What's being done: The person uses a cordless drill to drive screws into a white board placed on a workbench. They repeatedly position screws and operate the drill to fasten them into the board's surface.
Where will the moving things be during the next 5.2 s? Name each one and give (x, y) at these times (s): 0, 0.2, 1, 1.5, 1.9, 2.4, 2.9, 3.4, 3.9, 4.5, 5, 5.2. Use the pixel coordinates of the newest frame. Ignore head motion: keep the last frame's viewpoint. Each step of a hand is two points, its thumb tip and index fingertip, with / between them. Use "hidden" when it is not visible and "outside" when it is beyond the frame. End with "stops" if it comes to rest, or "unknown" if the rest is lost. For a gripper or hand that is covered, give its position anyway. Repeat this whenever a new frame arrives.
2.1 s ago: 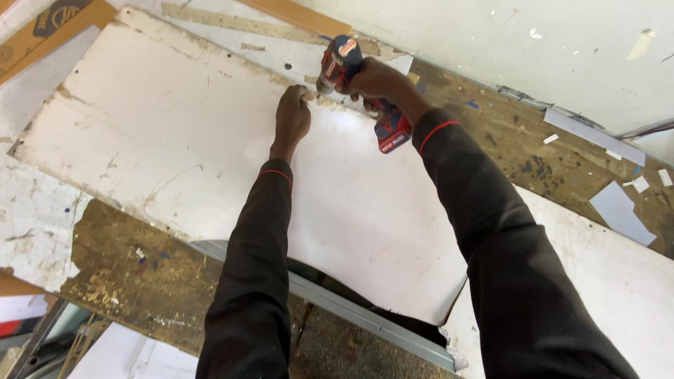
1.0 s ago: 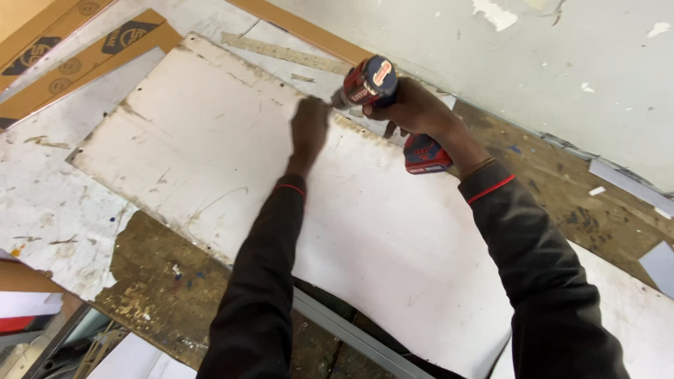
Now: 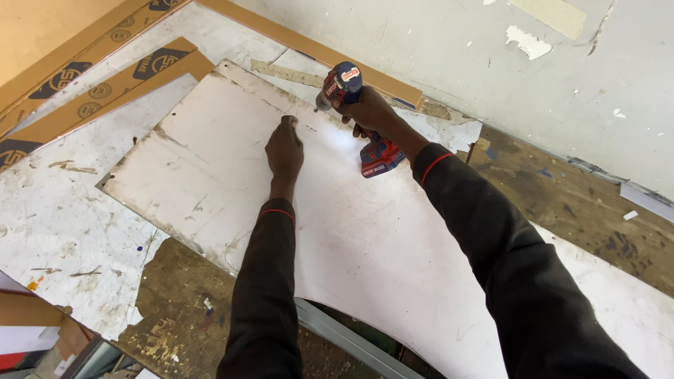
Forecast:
red and blue cordless drill: (354, 109) (353, 110) (356, 104) (358, 102) (359, 104) (352, 110) (369, 123) (379, 121) (405, 131) (155, 158) (127, 168) (126, 161)
left hand: (294, 121)/(296, 122) (296, 118)/(299, 122) (315, 113)/(318, 104) (317, 111)/(320, 101) (319, 110)/(317, 101) (317, 110)/(316, 106) (290, 99)/(295, 101) (75, 214)/(83, 210) (96, 203)/(101, 193) (73, 194)/(88, 180) (84, 196)/(88, 178) (87, 198)/(91, 180)
right hand: (326, 106)/(333, 109) (325, 106)/(332, 109) (329, 103)/(335, 104) (326, 101)/(334, 103) (329, 103)/(336, 105) (328, 115)/(337, 112) (348, 126)/(364, 130) (361, 123)/(378, 129) (385, 129)/(392, 125) (124, 169)/(143, 167) (93, 185)/(117, 182) (91, 180)/(115, 174)

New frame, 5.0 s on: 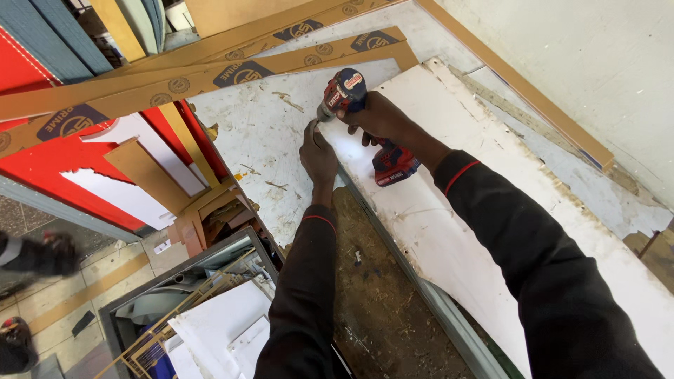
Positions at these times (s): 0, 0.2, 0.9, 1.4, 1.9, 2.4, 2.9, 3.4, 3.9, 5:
red and blue cordless drill: (360, 118) (361, 112) (351, 109) (358, 110) (362, 111) (364, 116) (362, 116) (351, 104) (353, 101) (335, 94)
left hand: (311, 127)/(314, 114) (313, 129)/(315, 116) (316, 125)/(315, 114) (316, 124)/(318, 112) (320, 118)/(321, 110) (296, 123)/(305, 135) (296, 120)/(310, 132) (299, 112)/(317, 128) (316, 120)/(325, 110) (323, 125)/(327, 110)
right hand: (334, 120)/(343, 125) (335, 116)/(344, 119) (330, 119)/(345, 124) (332, 119)/(343, 120) (336, 118)/(342, 109) (336, 119)/(344, 121) (338, 121)/(347, 124) (334, 121)/(339, 120) (331, 123)/(344, 122) (319, 115)/(336, 116)

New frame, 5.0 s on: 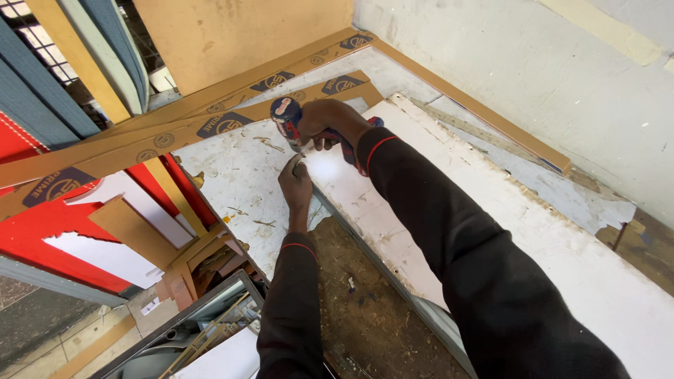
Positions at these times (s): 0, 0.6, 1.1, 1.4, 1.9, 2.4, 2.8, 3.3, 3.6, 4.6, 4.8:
red and blue cordless drill: (306, 131) (307, 131) (319, 137) (355, 131) (375, 151) (367, 158) (372, 164) (409, 154) (432, 152) (402, 130) (374, 126)
long white board with curved cutout: (484, 251) (484, 251) (484, 251) (484, 251) (484, 251) (484, 251) (484, 251) (484, 251) (484, 251) (480, 271) (477, 264)
left hand: (299, 160)/(301, 147) (300, 159)/(301, 146) (303, 156)/(299, 146) (313, 150)/(305, 144) (309, 144)/(311, 143) (279, 149)/(281, 150) (285, 142)/(287, 149) (267, 151)/(274, 158) (279, 151)/(289, 152) (277, 178)/(283, 169) (277, 178)/(283, 169)
right hand: (294, 151)/(310, 150) (294, 145)/(310, 147) (304, 154)/(313, 154) (334, 143)/(342, 133) (353, 160)/(360, 142) (339, 170)/(349, 149) (348, 180)/(355, 167) (387, 162)/(397, 160) (414, 157)/(415, 148) (378, 131)/(385, 131) (353, 127)/(359, 129)

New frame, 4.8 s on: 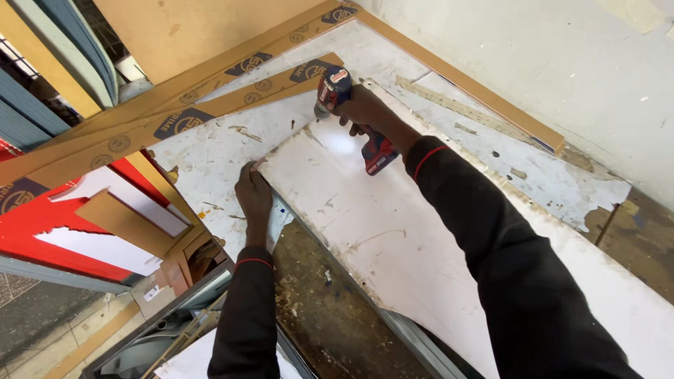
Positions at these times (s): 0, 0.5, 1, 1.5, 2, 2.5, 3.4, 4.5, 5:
red and blue cordless drill: (348, 112) (350, 110) (351, 102) (354, 101) (372, 111) (397, 123) (404, 79) (401, 68) (404, 73)
long white board with curved cutout: (451, 253) (442, 239) stops
left hand: (252, 169)/(259, 159) (249, 166)/(258, 160) (253, 172)/(261, 162) (252, 170)/(261, 160) (249, 168)/(251, 155) (283, 127)/(293, 117) (328, 116)/(327, 120) (320, 111)/(325, 117) (320, 115)/(327, 118)
right hand: (325, 114)/(332, 115) (330, 117)/(338, 124) (330, 111)/(341, 114) (332, 109)/(340, 112) (345, 111)/(351, 105) (379, 128)/(378, 125) (378, 77)/(394, 71) (377, 73)/(385, 79) (375, 81)/(382, 74)

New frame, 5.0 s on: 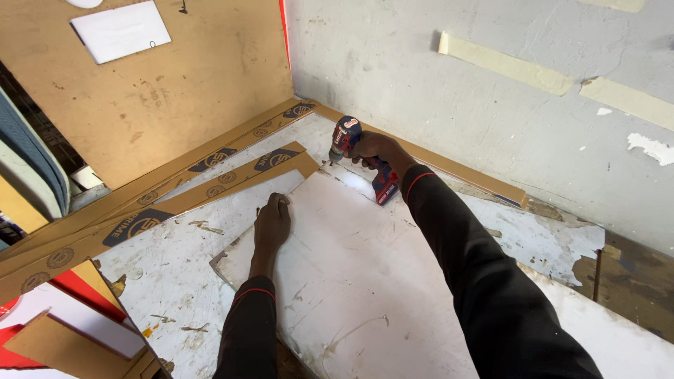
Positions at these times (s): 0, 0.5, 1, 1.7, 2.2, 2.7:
red and blue cordless drill: (357, 153) (355, 149) (349, 148) (368, 155) (400, 169) (414, 190)
left hand: (281, 200)/(290, 202) (281, 199)/(290, 202) (282, 200)/(291, 203) (288, 198)/(294, 203) (287, 197)/(292, 200) (330, 165)/(326, 171)
right hand: (331, 163)/(338, 156) (330, 157)/(339, 152) (324, 158)/(334, 152) (342, 161)/(347, 156) (378, 176)/(385, 171) (401, 198)/(407, 211)

